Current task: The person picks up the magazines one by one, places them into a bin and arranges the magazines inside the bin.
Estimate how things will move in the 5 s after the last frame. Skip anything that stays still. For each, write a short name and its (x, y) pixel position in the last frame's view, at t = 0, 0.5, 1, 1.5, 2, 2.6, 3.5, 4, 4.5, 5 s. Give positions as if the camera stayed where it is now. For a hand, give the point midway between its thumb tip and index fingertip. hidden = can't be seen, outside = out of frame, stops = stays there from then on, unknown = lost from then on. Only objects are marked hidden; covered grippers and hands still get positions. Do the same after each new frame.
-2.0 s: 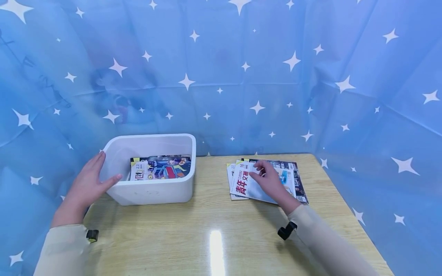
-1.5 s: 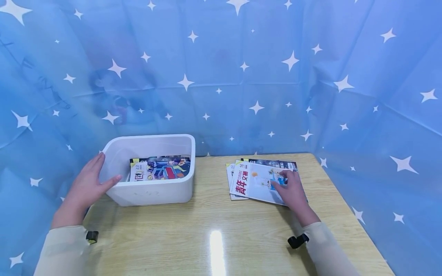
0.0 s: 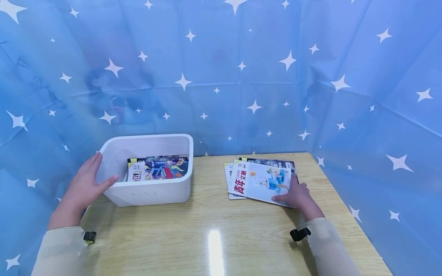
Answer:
white magazine with red title: (262, 182) (262, 183) (262, 184) (262, 183) (262, 182) (262, 182) (262, 179) (263, 175) (261, 171) (257, 168)
right hand: (290, 185) (291, 185) (293, 183) (290, 184) (289, 184) (289, 185) (290, 180) (292, 177) (292, 173) (288, 168)

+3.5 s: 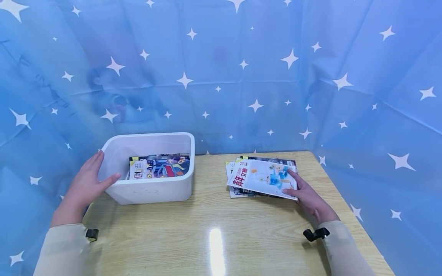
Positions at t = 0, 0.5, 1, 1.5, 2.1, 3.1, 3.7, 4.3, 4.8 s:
white magazine with red title: (263, 178) (264, 173) (262, 170) (258, 167) (252, 161) (248, 150) (243, 146) (235, 142) (224, 141)
right hand: (292, 179) (293, 176) (293, 172) (290, 167) (285, 162) (281, 151) (278, 146) (269, 143) (258, 140)

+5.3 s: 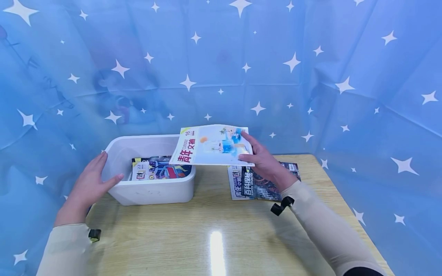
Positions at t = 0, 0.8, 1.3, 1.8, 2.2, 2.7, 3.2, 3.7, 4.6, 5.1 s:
white magazine with red title: (212, 145) (192, 147) (182, 148) (174, 148) (170, 146) (163, 147) (156, 147) (152, 149) (148, 153) (147, 154)
right hand: (246, 144) (226, 143) (215, 143) (208, 142) (203, 140) (196, 141) (188, 140) (182, 142) (174, 145) (174, 145)

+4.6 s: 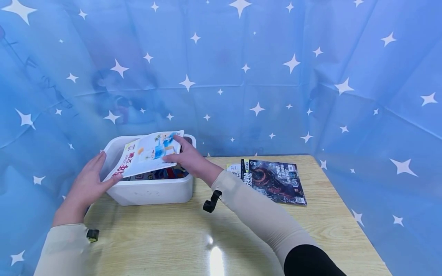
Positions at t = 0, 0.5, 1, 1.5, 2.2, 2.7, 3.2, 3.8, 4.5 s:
white magazine with red title: (147, 153) (146, 154) (159, 171) stops
right hand: (173, 145) (173, 145) (173, 144) (199, 147) (250, 175) (283, 182) (293, 184) (304, 180) (299, 186)

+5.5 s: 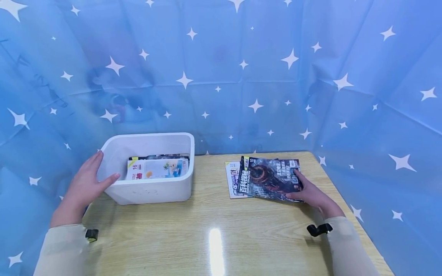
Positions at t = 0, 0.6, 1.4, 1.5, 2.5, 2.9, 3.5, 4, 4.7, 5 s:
dark magazine with creature cover: (270, 179) (270, 178) (267, 174) (267, 172) (260, 166) (258, 164) (256, 161) (253, 157) (251, 153) (250, 152)
right hand: (296, 182) (298, 180) (297, 177) (295, 176) (289, 170) (287, 169) (285, 165) (283, 162) (282, 158) (281, 157)

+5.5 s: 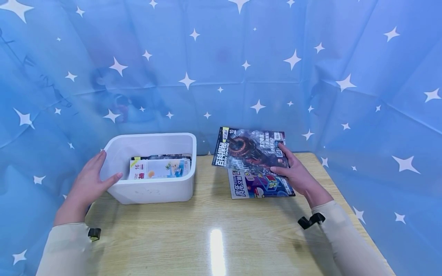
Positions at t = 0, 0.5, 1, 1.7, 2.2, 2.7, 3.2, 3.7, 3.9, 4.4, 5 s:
dark magazine with creature cover: (251, 150) (248, 147) (245, 144) (234, 143) (227, 143) (216, 143) (207, 144) (201, 145) (198, 145) (190, 146) (182, 145)
right hand: (281, 156) (279, 152) (277, 149) (268, 146) (260, 146) (250, 144) (240, 144) (234, 145) (231, 145) (224, 146) (215, 145)

